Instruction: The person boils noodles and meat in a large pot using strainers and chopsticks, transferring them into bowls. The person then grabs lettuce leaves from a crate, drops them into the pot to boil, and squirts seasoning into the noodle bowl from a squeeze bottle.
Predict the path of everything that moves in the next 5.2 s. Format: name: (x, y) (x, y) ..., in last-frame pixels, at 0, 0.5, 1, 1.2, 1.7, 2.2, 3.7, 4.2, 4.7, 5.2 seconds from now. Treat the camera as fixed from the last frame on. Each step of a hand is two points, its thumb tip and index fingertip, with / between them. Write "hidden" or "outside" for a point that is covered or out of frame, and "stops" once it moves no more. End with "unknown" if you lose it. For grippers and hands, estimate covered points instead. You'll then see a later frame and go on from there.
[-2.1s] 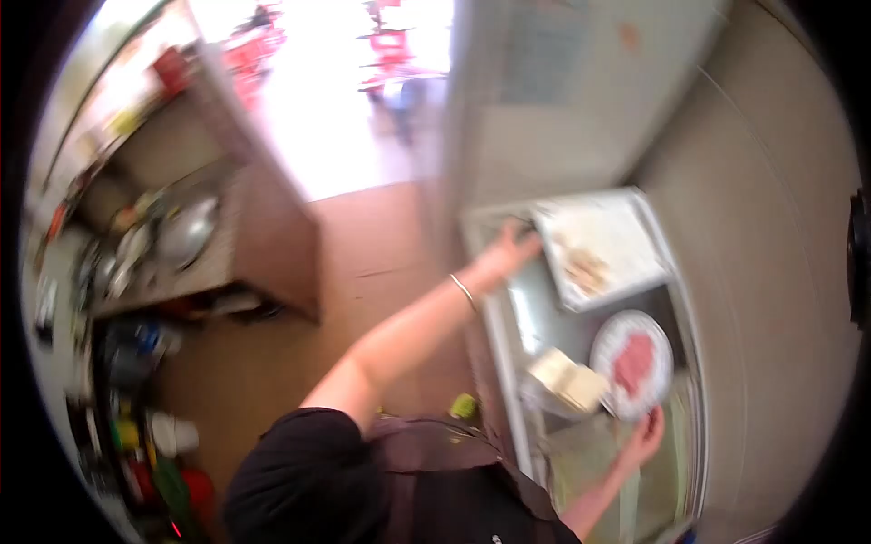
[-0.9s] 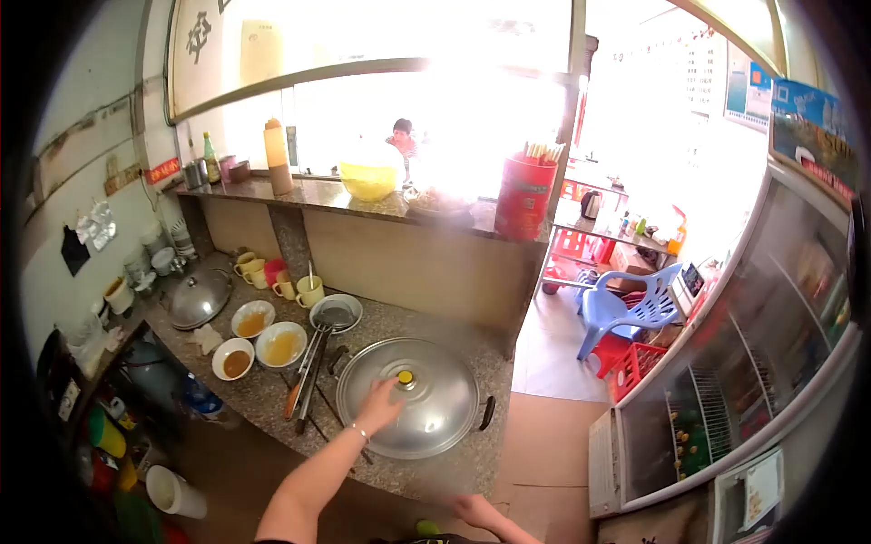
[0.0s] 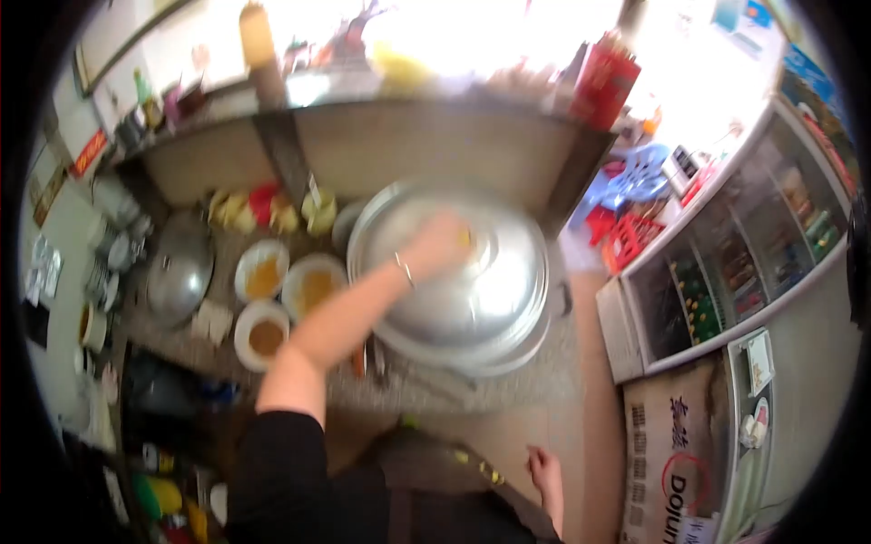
large metal pot lid with yellow knob: (449, 272) (253, 277) (150, 302) (154, 293) (185, 254) (200, 253) (165, 242) (178, 253) stops
wire mesh strainer with wooden handle: (369, 303) (369, 303) (361, 261) (378, 244) (467, 307) (450, 278) (434, 303) (393, 282) (400, 266) (403, 257)
pair of long dark chopsticks: (435, 379) (435, 379) (435, 379) (435, 379) (435, 379) (435, 379) (435, 379) (435, 379) (435, 379) (409, 356)
left hand: (468, 246)/(468, 241) (220, 255)/(216, 241) (127, 284)/(126, 276) (127, 276)/(126, 268) (159, 235)/(159, 226) (172, 236)/(173, 225) (154, 230)/(153, 224) (275, 287)/(287, 290) (365, 337)/(367, 343) (362, 325)/(359, 332)
right hand: (534, 456)/(529, 450) (450, 422)/(445, 410) (347, 335)/(362, 306) (362, 330)/(380, 305) (455, 386)/(471, 367) (469, 338)/(474, 313) (368, 346)/(396, 337) (312, 295)/(328, 290) (478, 369)/(491, 354) (462, 390)/(467, 383)

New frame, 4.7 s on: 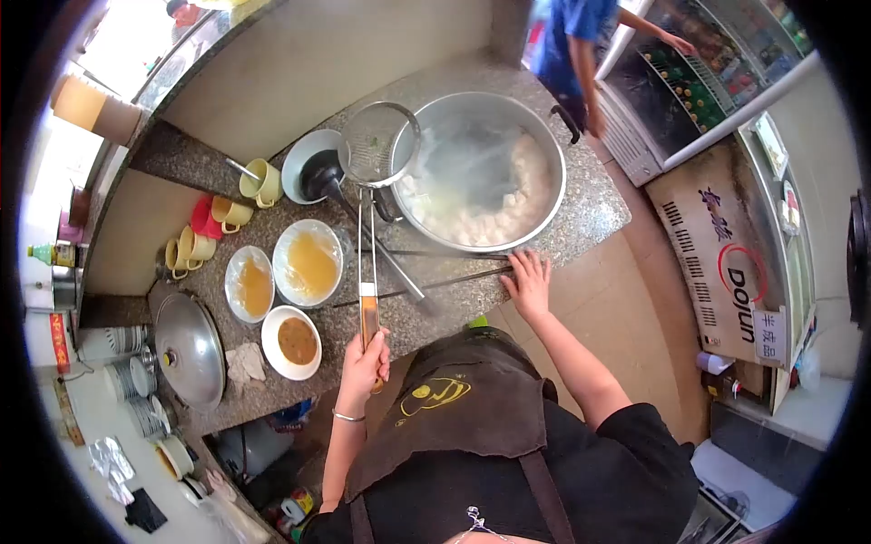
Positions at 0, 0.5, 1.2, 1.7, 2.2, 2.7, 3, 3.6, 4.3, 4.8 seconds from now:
wire mesh strainer with wooden handle: (370, 224) (369, 216) (466, 194) (438, 245) (404, 205) (395, 196) (416, 169) (428, 196) (463, 238) (447, 261)
pair of long dark chopsticks: (442, 272) (435, 286) (452, 286) (463, 298) (487, 283) (526, 226) (541, 213) (514, 176) (560, 186) (561, 194)
left hand: (381, 335)/(387, 335) (370, 326)/(372, 332) (452, 241)/(448, 248) (389, 278)/(390, 284) (365, 262)/(359, 256) (364, 252)/(362, 244) (399, 234)/(389, 227) (432, 298)/(417, 281) (464, 293)/(460, 294) (452, 315)/(450, 321)
right hand: (508, 277)/(514, 256) (504, 306)/(505, 298) (521, 334)/(517, 328) (519, 339)/(515, 334) (531, 298)/(519, 304) (530, 227)/(533, 230) (570, 201)/(558, 205) (540, 176)/(534, 172) (590, 183)/(580, 185) (583, 196)/(578, 199)

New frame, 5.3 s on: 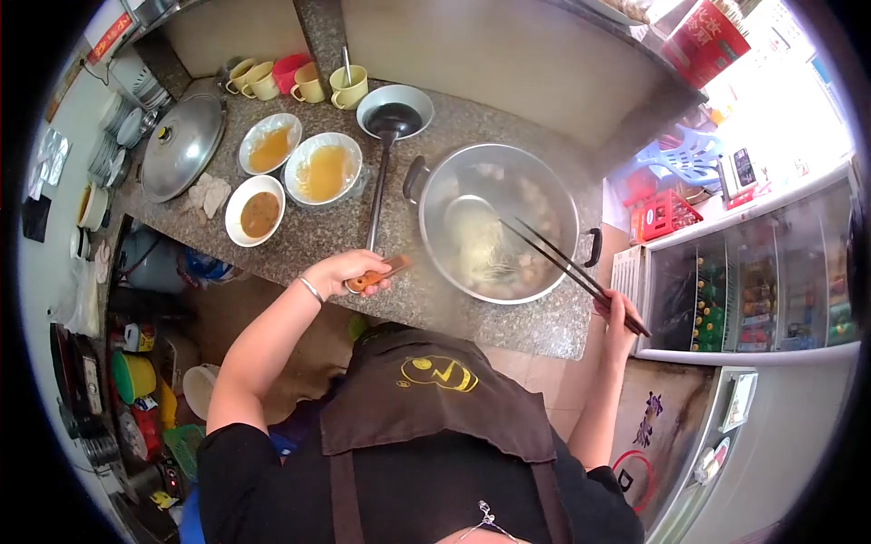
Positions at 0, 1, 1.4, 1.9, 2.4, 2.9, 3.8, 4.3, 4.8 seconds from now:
wire mesh strainer with wooden handle: (429, 249) (438, 242) (436, 243) (440, 248) (453, 249) (454, 250) (465, 243) (483, 257) (488, 251)
pair of long dark chopsticks: (576, 276) (544, 267) (566, 264) (535, 259) (561, 238) (567, 268) (591, 249) (508, 251) (571, 236)
left hand: (390, 269)/(388, 278) (404, 269)/(400, 277) (405, 279)/(404, 281) (416, 317)/(418, 313) (429, 305)/(429, 302) (423, 311)/(429, 304) (437, 319)/(445, 303) (475, 326)/(479, 311) (465, 324)/(471, 310)
right hand: (617, 296)/(606, 294) (564, 276)/(558, 276) (609, 293)/(599, 289) (571, 310)/(564, 303) (612, 307)/(604, 295) (620, 320)/(611, 311) (665, 304)/(651, 294) (525, 258)/(521, 256) (631, 308)/(621, 297)

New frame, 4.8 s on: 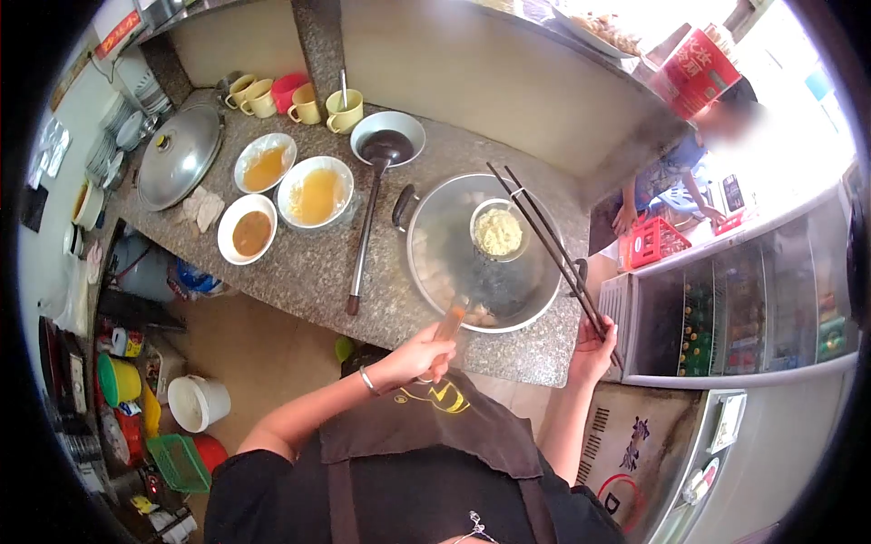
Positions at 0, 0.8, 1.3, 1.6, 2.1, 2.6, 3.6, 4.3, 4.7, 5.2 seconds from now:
wire mesh strainer with wooden handle: (476, 276) (449, 273) (337, 271) (211, 233) (173, 206) (181, 172) (468, 219) (466, 239) (457, 251) (445, 254)
pair of long dark chopsticks: (557, 261) (582, 289) (496, 281) (318, 211) (240, 198) (379, 204) (543, 292) (551, 289) (539, 287) (537, 289)
left hand: (453, 345)/(459, 332) (400, 355)/(408, 346) (290, 361)/(309, 339) (184, 318)/(194, 290) (160, 271)/(159, 246) (157, 265)/(154, 237) (422, 253)/(422, 235) (417, 258)/(413, 257) (417, 272)/(407, 275) (403, 267)/(399, 275)
right hand: (616, 329)/(605, 319) (642, 313)/(629, 311) (568, 310)/(555, 306) (369, 228)/(368, 221) (259, 199)/(262, 199) (436, 225)/(424, 223) (552, 286)/(551, 289) (573, 300)/(565, 297) (550, 294)/(547, 292) (555, 293)/(548, 293)

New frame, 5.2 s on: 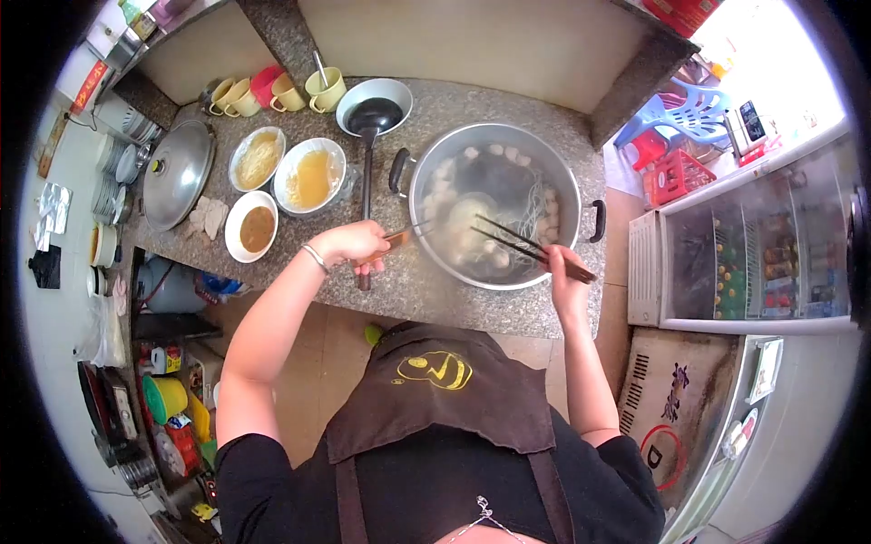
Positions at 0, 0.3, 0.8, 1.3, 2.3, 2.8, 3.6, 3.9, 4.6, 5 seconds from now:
wire mesh strainer with wooden handle: (429, 224) (433, 224) (446, 227) (442, 241) (433, 229) (441, 243) (457, 230) (458, 222) (445, 242) (431, 244)
pair of long dark chopsticks: (533, 249) (588, 217) (548, 243) (544, 261) (542, 240) (549, 244) (536, 274) (541, 250) (587, 238) (581, 254)
left hand: (386, 245)/(385, 254) (381, 249)/(386, 254) (404, 268)/(402, 256) (402, 266)/(397, 264) (392, 274)/(392, 265) (402, 282)/(408, 271) (450, 312)/(448, 287) (465, 315)/(458, 288) (435, 320)/(440, 297) (379, 326)/(391, 305)
right hand: (553, 251)/(547, 251) (607, 220)/(602, 223) (574, 246)/(568, 245) (560, 258)/(556, 258) (560, 248)/(559, 245) (578, 254)/(572, 251) (568, 283)/(557, 281) (576, 290)/(568, 283) (647, 291)/(638, 281) (634, 277)/(624, 273)

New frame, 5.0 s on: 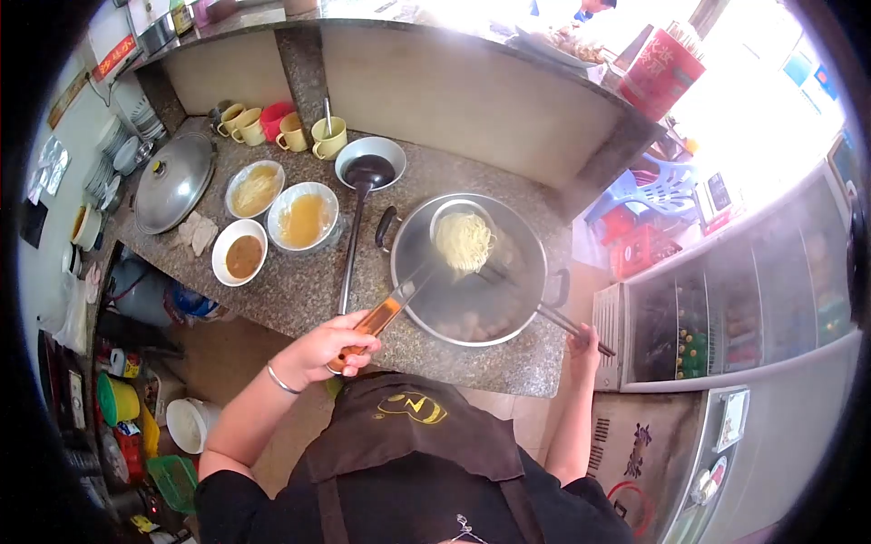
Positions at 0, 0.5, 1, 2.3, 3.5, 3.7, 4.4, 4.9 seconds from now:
wire mesh strainer with wooden handle: (426, 275) (415, 284) (405, 306) (173, 306) (183, 245) (250, 222) (409, 225) (413, 252)
pair of long dark chopsticks: (547, 309) (535, 299) (610, 299) (290, 275) (399, 264) (456, 305) (526, 290) (520, 297)
left hand: (371, 340)/(383, 325) (363, 344)/(374, 329) (354, 372)/(368, 354) (165, 391)/(171, 367) (161, 348)/(152, 317) (197, 332)/(202, 305) (362, 286)/(364, 258) (374, 273)/(374, 266)
right hand: (596, 330)/(586, 326) (603, 323)/(596, 321) (660, 305)/(645, 304) (344, 294)/(350, 287) (460, 288)/(450, 284) (491, 301)/(484, 303) (531, 286)/(531, 287) (549, 303)/(541, 303)

